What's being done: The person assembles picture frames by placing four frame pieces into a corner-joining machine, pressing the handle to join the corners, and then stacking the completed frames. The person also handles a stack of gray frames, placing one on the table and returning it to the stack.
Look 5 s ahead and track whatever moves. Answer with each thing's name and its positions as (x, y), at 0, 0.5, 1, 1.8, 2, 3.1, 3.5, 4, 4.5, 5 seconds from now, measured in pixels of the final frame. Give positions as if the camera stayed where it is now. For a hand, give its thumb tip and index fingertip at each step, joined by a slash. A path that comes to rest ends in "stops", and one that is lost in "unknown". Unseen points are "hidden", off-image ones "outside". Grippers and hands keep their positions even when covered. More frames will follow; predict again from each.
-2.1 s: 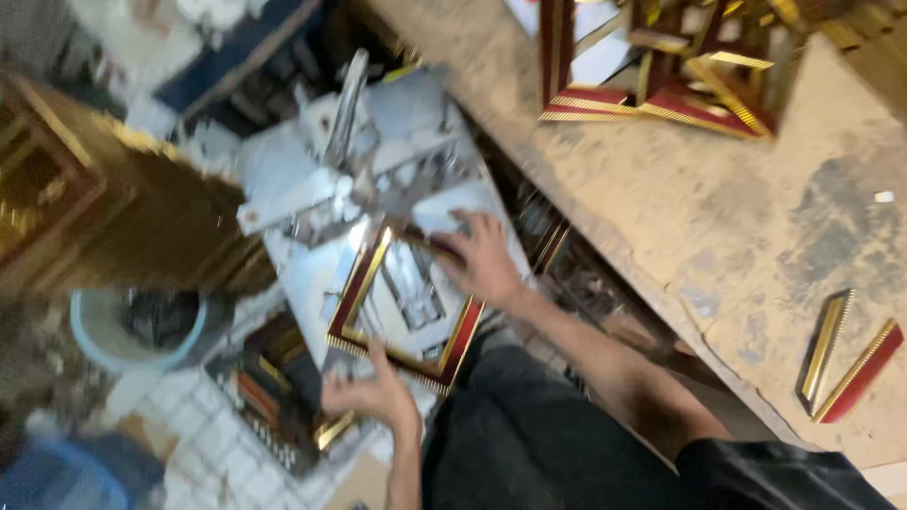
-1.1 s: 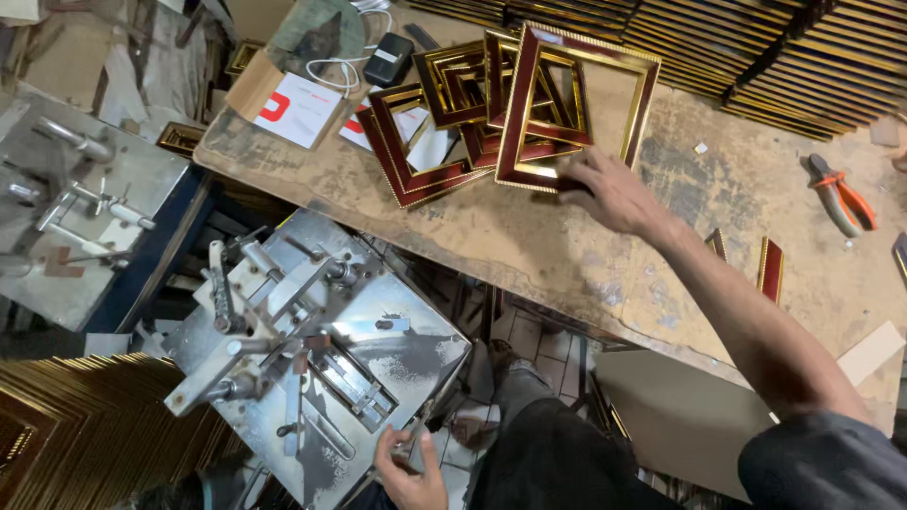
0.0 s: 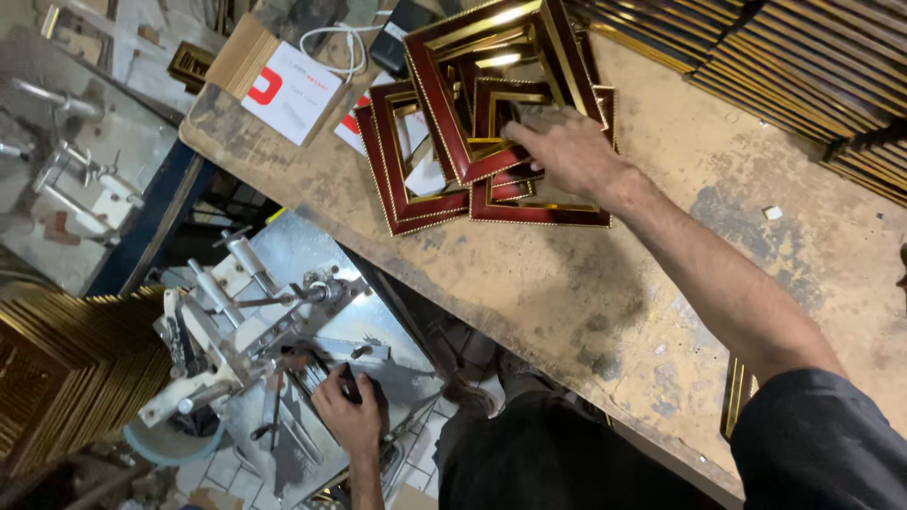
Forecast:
red and gold picture frame: (493, 88) (555, 166) (548, 107) (508, 97) (513, 96) hidden hidden hidden hidden hidden
bunch of red and gold frames with gray backs: (485, 130) (504, 153) (503, 125) (477, 113) (485, 118) (565, 425) (638, 383) (646, 353) (626, 300) (587, 283)
left hand: (361, 376)/(341, 368) (366, 369)/(348, 362) (371, 362)/(354, 355) (385, 348)/(367, 341) (390, 340)/(371, 333) (442, 336)/(494, 254) (491, 299)/(514, 303) (549, 306)/(550, 303) (539, 301)/(529, 275) (518, 305)/(522, 278)
right hand: (540, 163)/(512, 129) (564, 248)/(550, 202) (585, 157)/(553, 147) (507, 198)/(481, 148) (507, 197)/(467, 141) outside/(598, 462) (758, 508)/(691, 384) (729, 408)/(665, 349) (710, 369)/(710, 269) (647, 331)/(657, 254)

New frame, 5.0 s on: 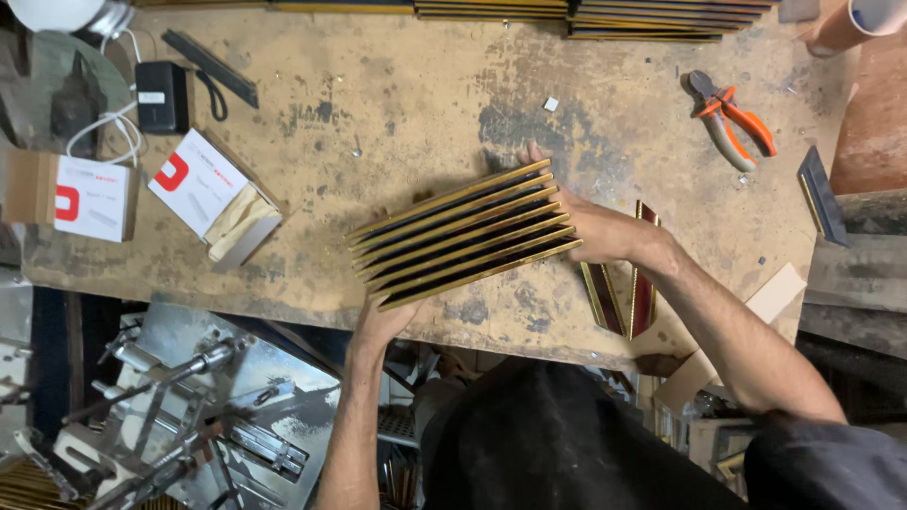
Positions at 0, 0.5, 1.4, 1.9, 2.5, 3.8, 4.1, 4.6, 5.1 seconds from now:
bunch of red and gold frames with gray backs: (465, 235) (468, 217) outside outside outside outside stops
single gray picture frame: hidden hidden hidden hidden hidden outside outside outside (526, 72)
left hand: (432, 279)/(423, 254) (433, 295)/(428, 264) outside outside outside outside outside outside outside
right hand: (547, 251)/(512, 179) (572, 256)/(574, 170) outside outside outside outside outside outside unknown

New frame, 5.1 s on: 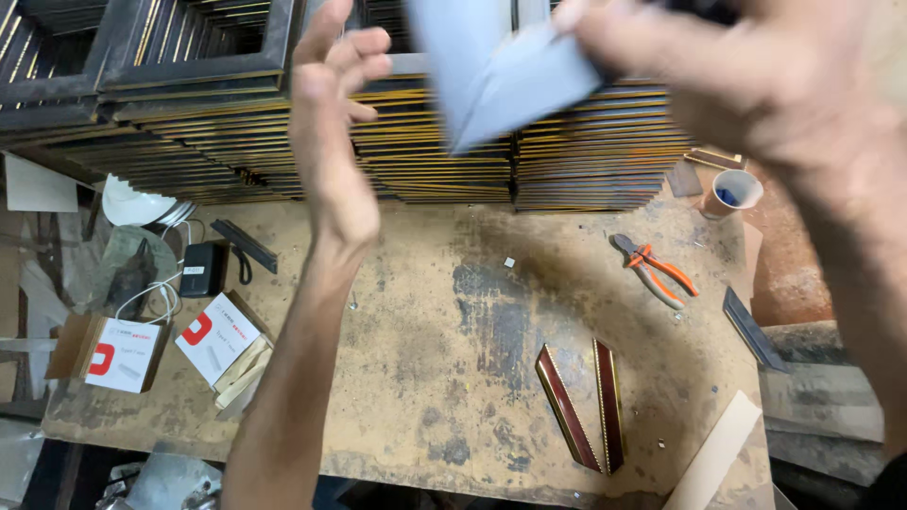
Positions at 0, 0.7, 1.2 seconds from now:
single gray picture frame: (487, 242) (389, 402) (399, 415)
left hand: (324, 82)/(351, 12) (329, 435)/(367, 422) (343, 438)/(379, 428)

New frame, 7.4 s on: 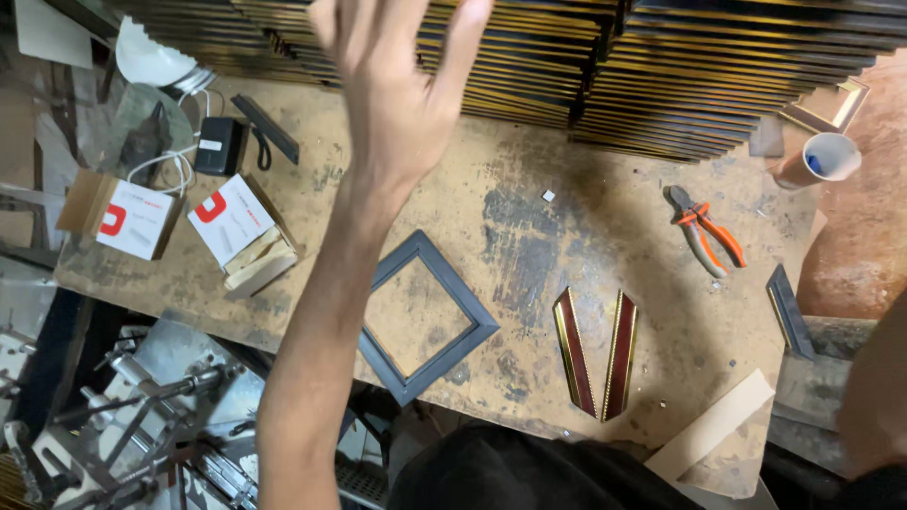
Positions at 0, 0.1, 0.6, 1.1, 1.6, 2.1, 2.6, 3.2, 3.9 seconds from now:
single gray picture frame: (414, 317) (414, 317) (436, 301) (334, 395) (302, 396) (320, 380) (302, 426) stops
right hand: (770, 46)/(771, 39) (797, 111)/(785, 102) (531, 319)/(531, 284) (476, 365)/(469, 343) (440, 336)/(438, 323) (449, 277)/(444, 272) (455, 288)/(451, 289) (472, 359)/(469, 359) (376, 375)/(361, 344)

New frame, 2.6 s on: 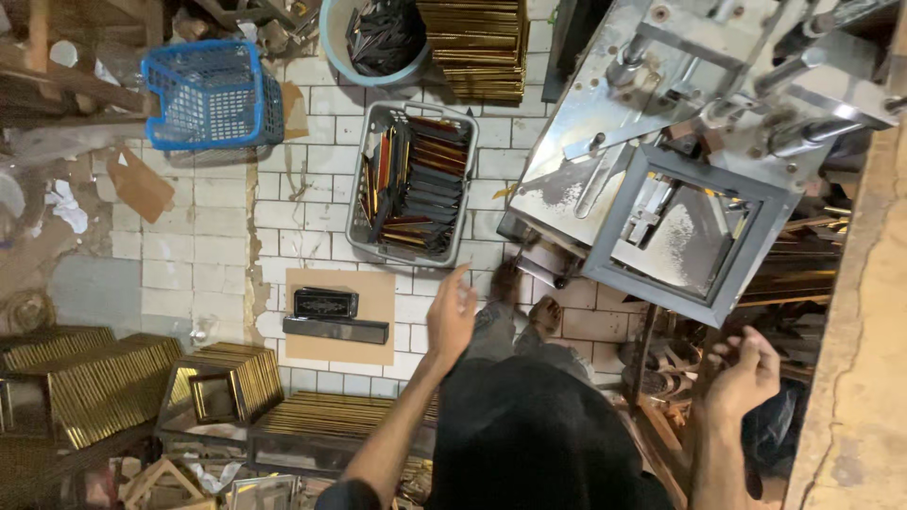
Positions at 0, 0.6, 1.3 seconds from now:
left hand: (474, 294)/(464, 271) (389, 387)/(379, 368) (268, 387)/(259, 375)
right hand: (753, 339)/(747, 332) (678, 370)/(673, 364) (633, 257)/(678, 240)

